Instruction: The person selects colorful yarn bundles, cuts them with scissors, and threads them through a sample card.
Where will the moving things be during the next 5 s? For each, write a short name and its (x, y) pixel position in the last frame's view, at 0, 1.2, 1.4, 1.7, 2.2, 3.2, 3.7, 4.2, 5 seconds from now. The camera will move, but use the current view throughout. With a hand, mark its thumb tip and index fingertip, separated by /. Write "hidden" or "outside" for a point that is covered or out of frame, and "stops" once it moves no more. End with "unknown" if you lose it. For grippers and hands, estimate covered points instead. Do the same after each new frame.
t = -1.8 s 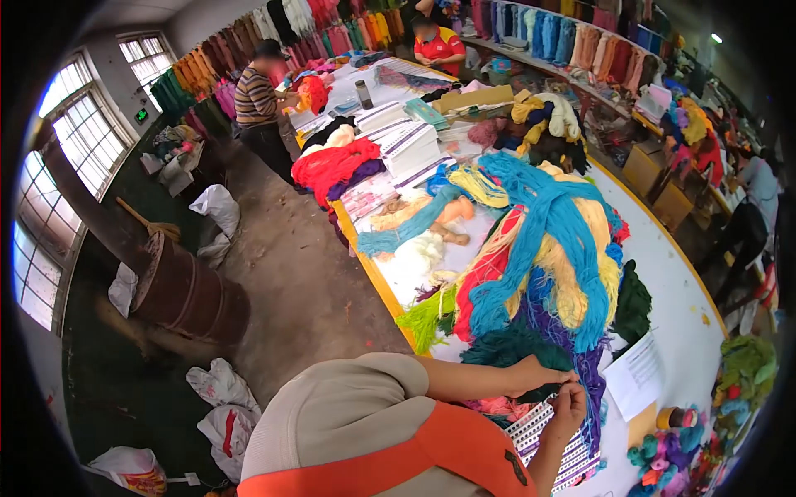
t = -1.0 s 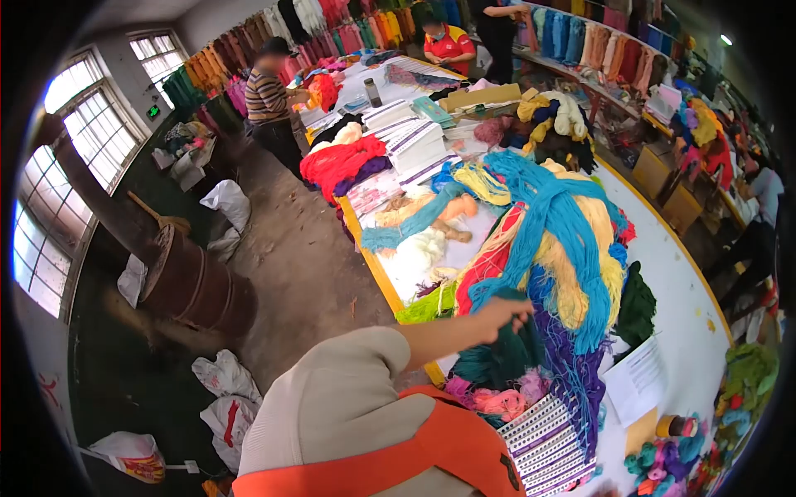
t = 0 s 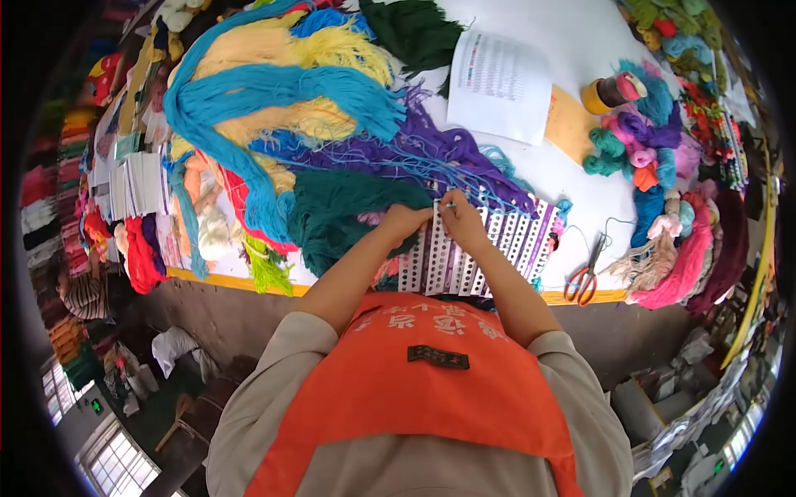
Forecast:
dark teal yarn bundle: (348, 211) (307, 218) (320, 229) (300, 265) (278, 254) (363, 204) (360, 204) (313, 222) (314, 265)
left hand: (431, 213)/(425, 220) (276, 180)/(282, 171) (361, 225)/(368, 206) (345, 255)/(367, 244) (227, 219)/(234, 216) (446, 205)/(444, 213) (419, 203)/(419, 199) (336, 195)/(356, 179) (366, 254)/(388, 242)
right hand: (442, 209)/(446, 205) (430, 219)/(437, 210) (396, 231)/(400, 223) (371, 264)/(368, 264) (596, 288)/(594, 286) (459, 208)/(463, 210) (451, 221)/(456, 211) (431, 219)/(436, 209) (394, 267)/(392, 264)

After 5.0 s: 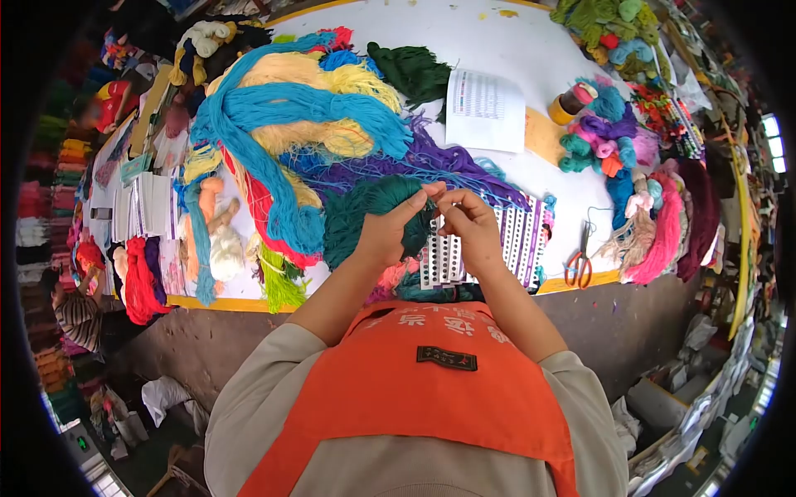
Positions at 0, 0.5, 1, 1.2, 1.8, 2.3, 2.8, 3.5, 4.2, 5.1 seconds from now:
dark teal yarn bundle: (373, 211) (374, 208) (340, 204) (368, 193) (398, 198) (396, 204) (364, 189) (365, 241) (394, 222) (418, 200)
left hand: (421, 195)/(436, 188) (428, 196)/(439, 186) (294, 166)/(311, 158) (419, 190)/(424, 191) (476, 207)/(472, 216) (477, 216)/(472, 218) (349, 151)/(354, 151) (421, 222)/(440, 210) (435, 192)/(445, 190) (488, 210)/(485, 214)
right hand: (441, 207)/(439, 205) (446, 201)/(444, 197) (623, 252)/(620, 252) (576, 225)/(573, 222) (484, 207)/(487, 207) (482, 211)/(481, 206) (475, 215)/(480, 209) (435, 237)/(437, 233) (509, 210)/(503, 209) (495, 208)/(496, 208)

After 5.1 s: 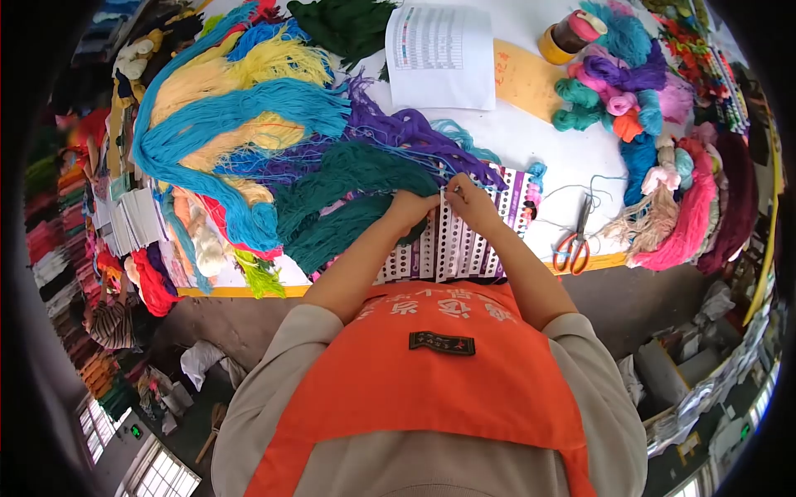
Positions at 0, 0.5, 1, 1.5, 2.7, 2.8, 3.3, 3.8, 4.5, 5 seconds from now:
dark teal yarn bundle: (348, 199) (343, 194) (283, 205) (290, 267) (352, 203) (356, 198) (365, 193) (359, 195) (308, 256) (285, 299)
left hand: (440, 198)/(437, 203) (443, 207)/(446, 202) (240, 169)/(247, 167) (355, 248)/(379, 228) (446, 203)/(444, 211) (457, 200)/(453, 209) (452, 189)/(454, 192) (425, 193)/(424, 196) (360, 241)/(383, 211) (346, 299)/(366, 286)
right hand: (449, 195)/(452, 194) (445, 201)/(445, 191) (440, 209)/(446, 198) (380, 254)/(380, 251) (496, 203)/(493, 202) (476, 199)/(476, 199) (471, 196)/(475, 196) (461, 208)/(467, 203) (408, 239)/(409, 231) (368, 313)/(366, 309)

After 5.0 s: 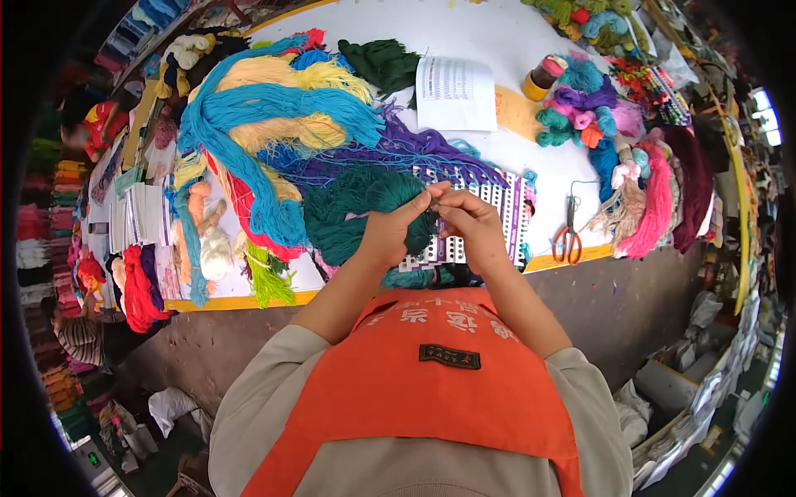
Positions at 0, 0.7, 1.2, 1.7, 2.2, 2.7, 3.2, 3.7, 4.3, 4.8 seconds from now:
dark teal yarn bundle: (361, 205) (387, 188) (407, 180) (417, 168) (416, 169) (421, 165) (413, 180) (384, 162) (413, 175) (403, 178)
left hand: (425, 196)/(439, 189) (363, 155)/(368, 155) (489, 187)/(485, 195) (486, 176)/(487, 179) (485, 175)/(484, 174) (499, 181)/(502, 184) (496, 193)/(490, 190) (362, 113)/(370, 114) (477, 156)/(487, 155) (438, 148)/(445, 153)
right hand: (443, 208)/(441, 206) (598, 200)/(598, 204) (500, 187)/(500, 186) (496, 189)/(497, 189) (495, 190)/(495, 191) (496, 186)/(493, 186) (497, 186)/(493, 184) (487, 198)/(491, 192) (485, 179)/(487, 174) (580, 191)/(574, 189)

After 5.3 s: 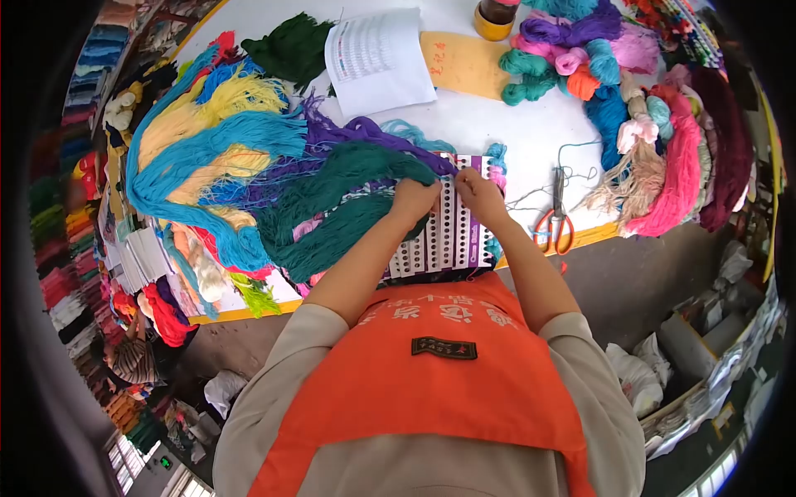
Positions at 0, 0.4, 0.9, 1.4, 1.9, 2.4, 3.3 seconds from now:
dark teal yarn bundle: (338, 199) (344, 195) (342, 195) (346, 196) (346, 200) (294, 225) (281, 263)
left hand: (440, 186)/(439, 193) (443, 187)/(441, 192) (439, 182)/(438, 193) (446, 185)/(444, 191) (449, 198)/(446, 192) (263, 175)/(282, 170) (344, 231)/(363, 209)
right hand: (461, 185)/(461, 182) (454, 184)/(460, 181) (455, 182)/(458, 180) (455, 183)/(459, 180) (451, 192)/(453, 183) (442, 199)/(448, 187) (364, 235)/(364, 232)

